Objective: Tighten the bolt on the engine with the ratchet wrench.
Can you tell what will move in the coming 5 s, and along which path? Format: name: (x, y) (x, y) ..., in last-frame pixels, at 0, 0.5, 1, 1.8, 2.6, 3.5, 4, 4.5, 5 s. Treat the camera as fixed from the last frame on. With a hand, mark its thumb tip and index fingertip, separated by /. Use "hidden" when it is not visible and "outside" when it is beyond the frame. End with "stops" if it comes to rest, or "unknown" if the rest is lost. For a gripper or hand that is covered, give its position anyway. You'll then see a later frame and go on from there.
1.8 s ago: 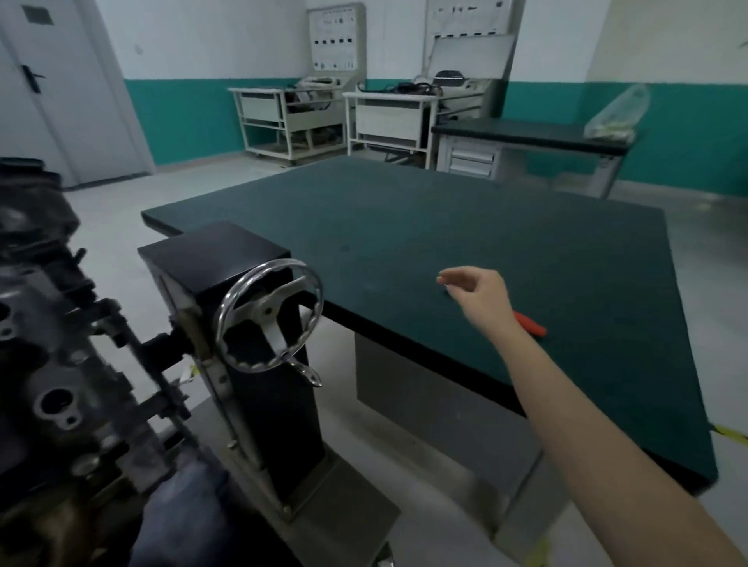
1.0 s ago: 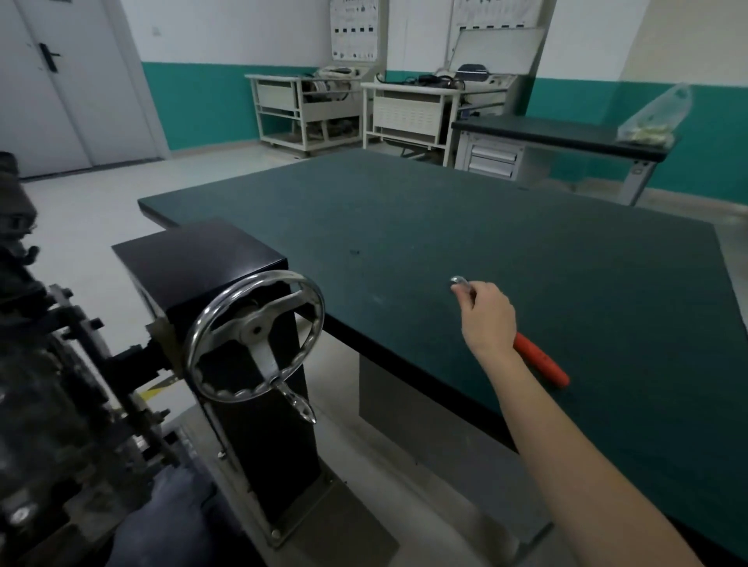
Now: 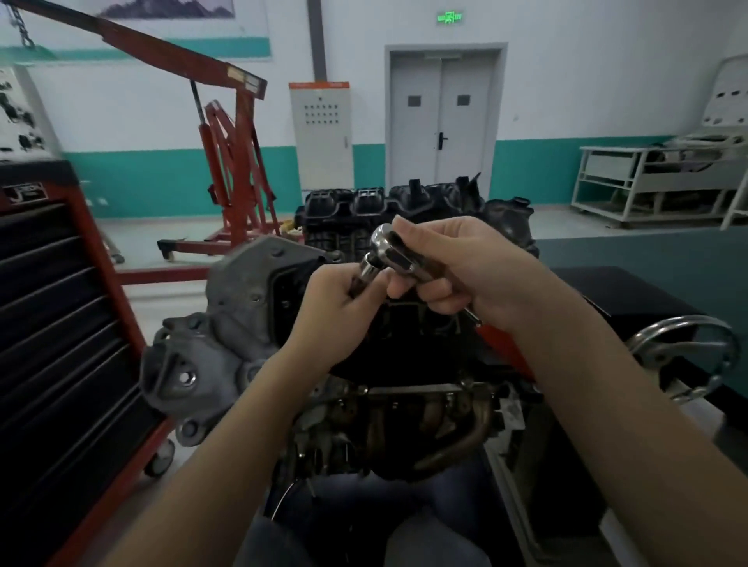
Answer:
ratchet wrench with red handle: (458, 304) (384, 239) (347, 268) (336, 255) (350, 302) (348, 299) (348, 291) (341, 276) (346, 334)
chrome socket extension: (363, 276) (315, 231) hidden hidden hidden hidden hidden hidden hidden
left hand: (389, 268)/(367, 309) (341, 231)/(333, 256) (291, 249)/(287, 274) (306, 281)/(295, 302) (312, 293)/(300, 319) (316, 291)/(299, 316) (320, 296)/(304, 317) (315, 295)/(308, 314) (321, 289)/(295, 328)
right hand: (395, 221)/(391, 262) (302, 182)/(325, 215) (353, 258)/(360, 271) (382, 182)/(396, 208) (419, 247)/(422, 281) (416, 247)/(421, 280) (399, 224)/(411, 252) (384, 201)/(398, 227) (427, 305)/(422, 344)

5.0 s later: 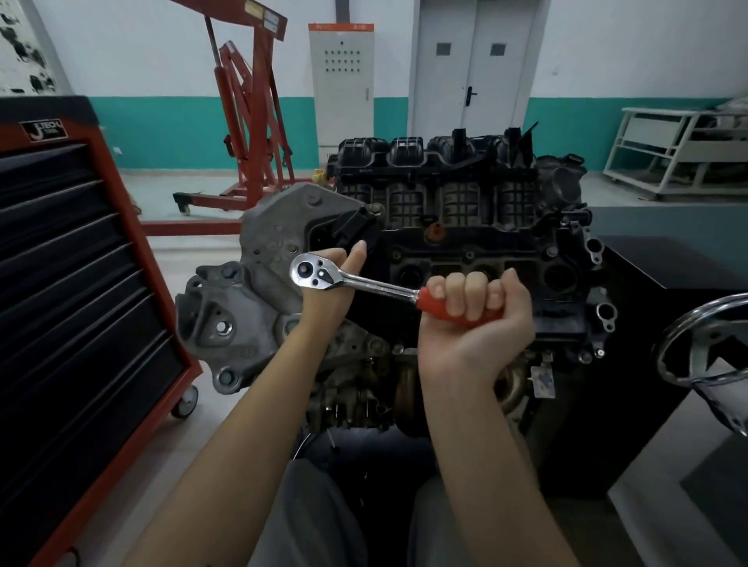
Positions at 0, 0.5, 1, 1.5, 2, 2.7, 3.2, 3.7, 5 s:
ratchet wrench with red handle: (397, 292) (384, 221) (399, 266) (398, 264) (383, 218) (388, 227) (384, 297) (383, 222) (390, 269)
right hand: (495, 264)/(494, 306) (433, 136)/(455, 159) (490, 216)/(497, 255) (494, 208)/(492, 243) (428, 124)/(450, 150) (446, 140)/(464, 167) (487, 272)/(478, 314) (432, 135)/(452, 158) (480, 218)/(489, 262)

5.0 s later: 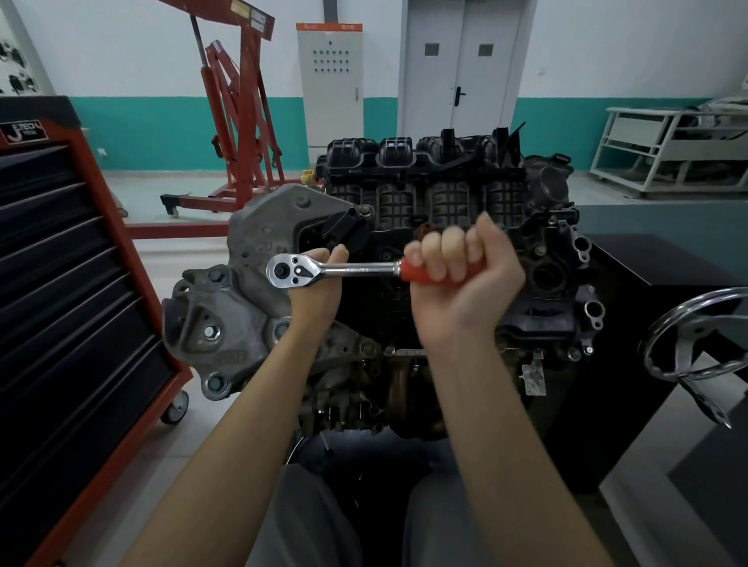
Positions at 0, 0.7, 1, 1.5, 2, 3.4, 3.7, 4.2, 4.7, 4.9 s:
ratchet wrench with red handle: (380, 270) (381, 286) (382, 221) (385, 281) (381, 251) (372, 216) (380, 295) (376, 219) (390, 267) (372, 221)
left hand: (342, 246)/(335, 272) (354, 248)/(327, 277) (357, 252)/(346, 281) (354, 250)/(331, 279) (346, 249)/(330, 273) (354, 255)/(341, 282) stops
right hand: (469, 218)/(478, 262) (477, 250)/(475, 292) (434, 134)/(455, 158) (480, 240)/(483, 281) (453, 179)/(463, 212) (418, 122)/(440, 144) (479, 269)/(474, 308) (423, 130)/(443, 152) (474, 210)/(485, 245) (420, 130)/(440, 152)

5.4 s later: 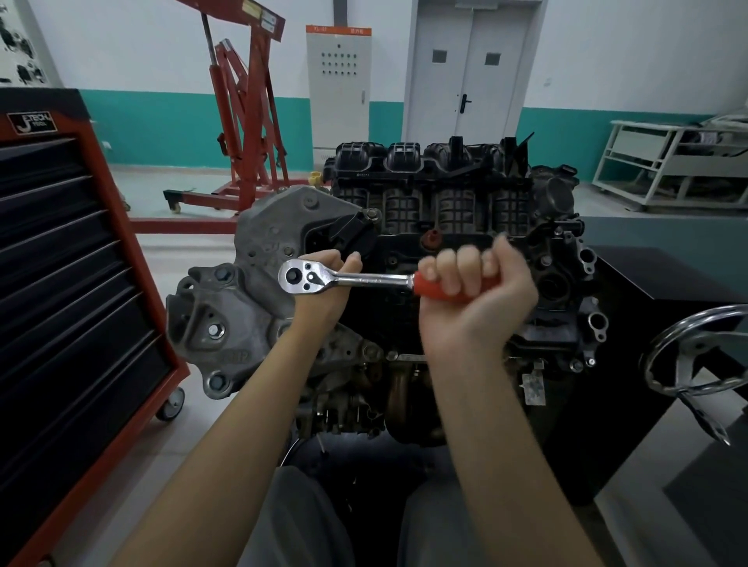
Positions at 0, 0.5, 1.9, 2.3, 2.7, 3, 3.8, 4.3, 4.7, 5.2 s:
ratchet wrench with red handle: (392, 281) (385, 259) (381, 231) (387, 285) (380, 238) (381, 297) (391, 288) (391, 279) (391, 258) (380, 315)
right hand: (483, 236)/(488, 273) (464, 189)/(477, 222) (440, 148)/(458, 172) (482, 248)/(484, 290) (445, 158)/(459, 184) (482, 265)/(478, 308) (486, 246)/(491, 289) (478, 225)/(487, 265) (470, 188)/(488, 224) (486, 301)/(478, 347)

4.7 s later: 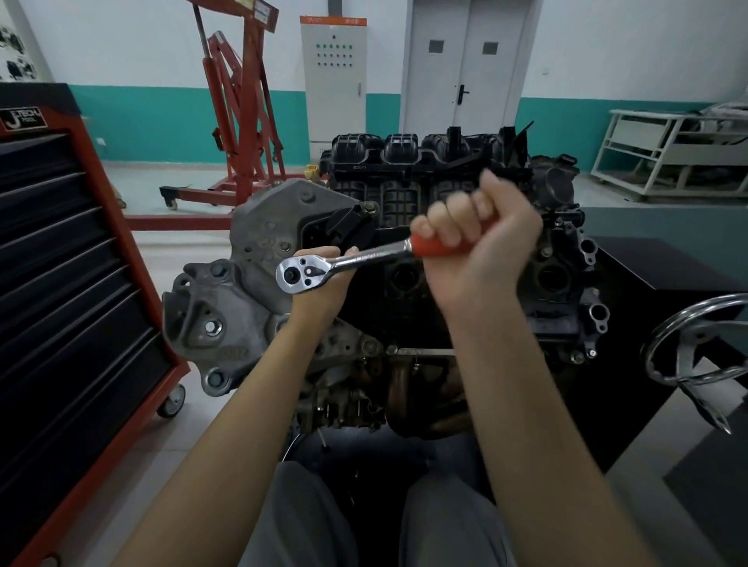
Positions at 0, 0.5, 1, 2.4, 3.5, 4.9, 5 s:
ratchet wrench with red handle: (389, 251) (379, 310) (383, 225) (385, 229) (389, 293) (379, 231) (381, 265)
right hand: (469, 178)/(488, 215) (486, 295)/(479, 341) (438, 137)/(460, 163) (447, 145)/(468, 172) (490, 257)/(488, 298) (444, 139)/(464, 171) (468, 199)/(476, 237)

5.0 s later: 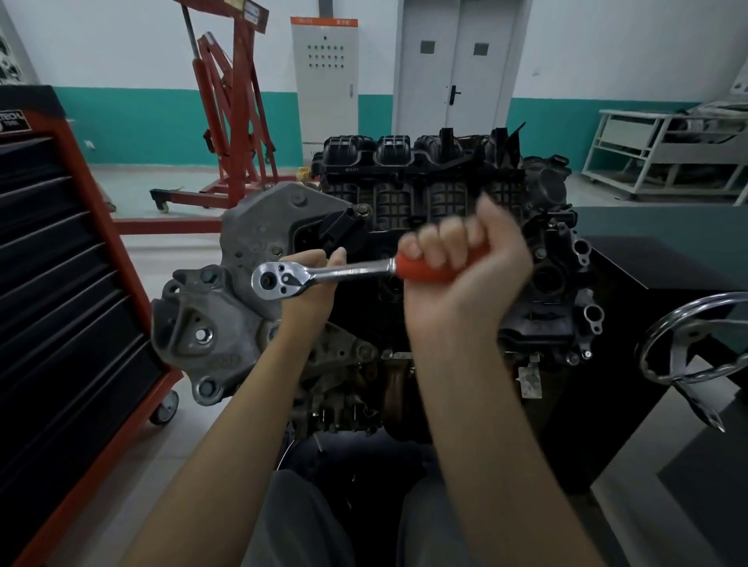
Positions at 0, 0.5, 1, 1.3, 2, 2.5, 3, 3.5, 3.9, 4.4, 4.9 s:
ratchet wrench with red handle: (374, 269) (375, 242) (372, 306) (378, 232) (383, 248) (371, 311) (377, 244) (476, 227) (512, 239) (494, 281) (491, 222)
left hand: (346, 251)/(326, 285) (346, 253)/(334, 280) (351, 248)/(324, 279) (347, 251)/(341, 274) (350, 250)/(334, 271) (351, 250)/(329, 289) (347, 252)/(337, 276) (386, 220)/(388, 253) (423, 239)/(425, 259) (449, 259)/(414, 279) (442, 254)/(426, 280)
right hand: (461, 201)/(470, 241) (446, 159)/(466, 192) (480, 287)/(471, 336) (444, 141)/(463, 174) (464, 175)/(479, 211) (480, 294)/(468, 343) (448, 158)/(465, 195) (630, 135)/(644, 193) (660, 164)/(679, 217) (623, 231)/(632, 274) (556, 126)/(596, 155)

